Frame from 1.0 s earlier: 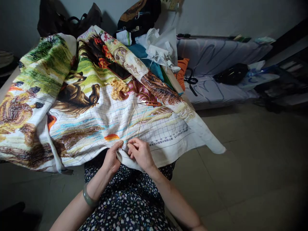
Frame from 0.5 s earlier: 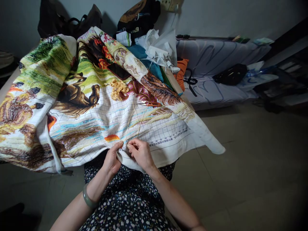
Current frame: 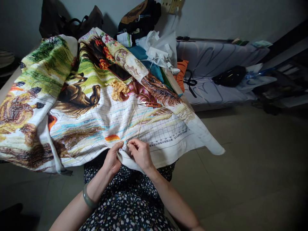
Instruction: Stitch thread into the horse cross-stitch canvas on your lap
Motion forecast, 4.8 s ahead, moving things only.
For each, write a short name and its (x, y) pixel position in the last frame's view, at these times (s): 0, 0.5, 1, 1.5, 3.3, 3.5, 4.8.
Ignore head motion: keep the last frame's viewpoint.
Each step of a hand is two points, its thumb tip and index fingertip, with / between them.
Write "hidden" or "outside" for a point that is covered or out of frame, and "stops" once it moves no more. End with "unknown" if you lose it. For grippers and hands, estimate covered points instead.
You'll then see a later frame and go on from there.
needle with pale yellow thread: (127, 144) (127, 143) (128, 143) (128, 143) (247, 107) (227, 107) (152, 104)
right hand: (128, 144)/(127, 146) (129, 144)/(128, 146) (129, 144)/(127, 145) (129, 145)/(127, 144) (263, 108)/(257, 118) unknown

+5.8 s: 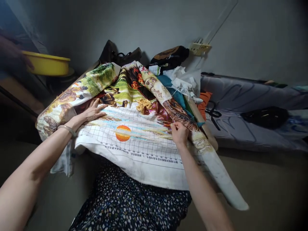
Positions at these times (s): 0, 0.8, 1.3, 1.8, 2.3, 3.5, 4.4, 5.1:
needle with pale yellow thread: (172, 125) (170, 124) (169, 125) (169, 125) (169, 125) (169, 124) (138, 149) (137, 148)
left hand: (106, 112)/(105, 106) (126, 137)/(129, 126) (108, 142)/(112, 135) (121, 151)/(121, 144) (125, 149)/(123, 142) (132, 149)/(130, 144) (134, 145)/(132, 143) (134, 145)/(133, 143)
right hand: (172, 123)/(171, 125) (171, 124)/(169, 126) (171, 124)/(170, 126) (171, 124)/(170, 126) (171, 124)/(170, 126) (171, 124)/(169, 126) (140, 150)/(136, 149) (139, 150)/(135, 149)

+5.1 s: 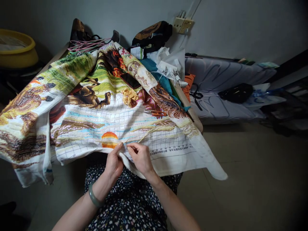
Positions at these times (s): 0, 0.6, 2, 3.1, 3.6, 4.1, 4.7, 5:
needle with pale yellow thread: (126, 146) (125, 146) (125, 146) (125, 145) (125, 141) (264, 131) (126, 145) (126, 146)
right hand: (129, 147)/(124, 146) (127, 147)/(125, 148) (127, 147)/(125, 149) (126, 148)/(124, 148) (125, 140)/(124, 143) (181, 138)/(176, 135) (129, 148)/(124, 147) (129, 148)/(124, 147)

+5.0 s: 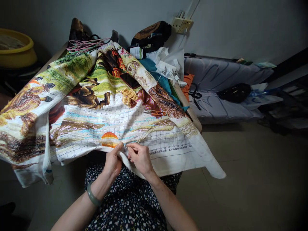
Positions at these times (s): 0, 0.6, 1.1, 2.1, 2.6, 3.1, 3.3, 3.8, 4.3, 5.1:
needle with pale yellow thread: (126, 146) (126, 145) (126, 145) (125, 146) (126, 141) (238, 131) (139, 142) (126, 145) stops
right hand: (129, 147)/(124, 147) (129, 146)/(124, 147) (129, 146)/(123, 149) (127, 147)/(124, 149) (128, 139)/(125, 140) (233, 130)/(234, 143) (145, 142)/(143, 142) (129, 147)/(125, 147) (128, 147)/(125, 148) (126, 147)/(125, 148)

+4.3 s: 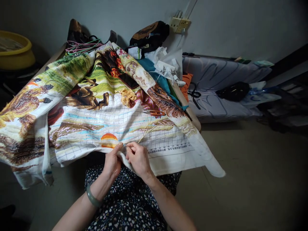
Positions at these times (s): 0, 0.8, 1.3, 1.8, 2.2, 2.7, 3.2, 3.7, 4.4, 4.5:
needle with pale yellow thread: (125, 146) (124, 146) (126, 141) (127, 144) (127, 146) (126, 145) (125, 147) (126, 144) (276, 125) (198, 135)
right hand: (128, 147)/(124, 148) (126, 147)/(124, 149) (130, 138)/(127, 141) unknown

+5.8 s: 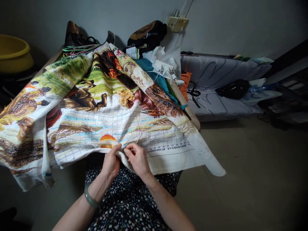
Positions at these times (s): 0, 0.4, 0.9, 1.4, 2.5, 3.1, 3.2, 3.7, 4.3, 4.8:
needle with pale yellow thread: (124, 148) (123, 148) (125, 141) (256, 129) (126, 146) (125, 147) (124, 147) (132, 137) (148, 139) (127, 145)
right hand: (126, 149)/(125, 151) (125, 148)/(123, 151) (125, 142)/(123, 144) (285, 127)/(271, 140) (127, 147)/(126, 150) (126, 148)/(125, 151) (126, 147)/(125, 150) (134, 135)/(132, 138) (151, 139)/(150, 139) (130, 147)/(126, 147)

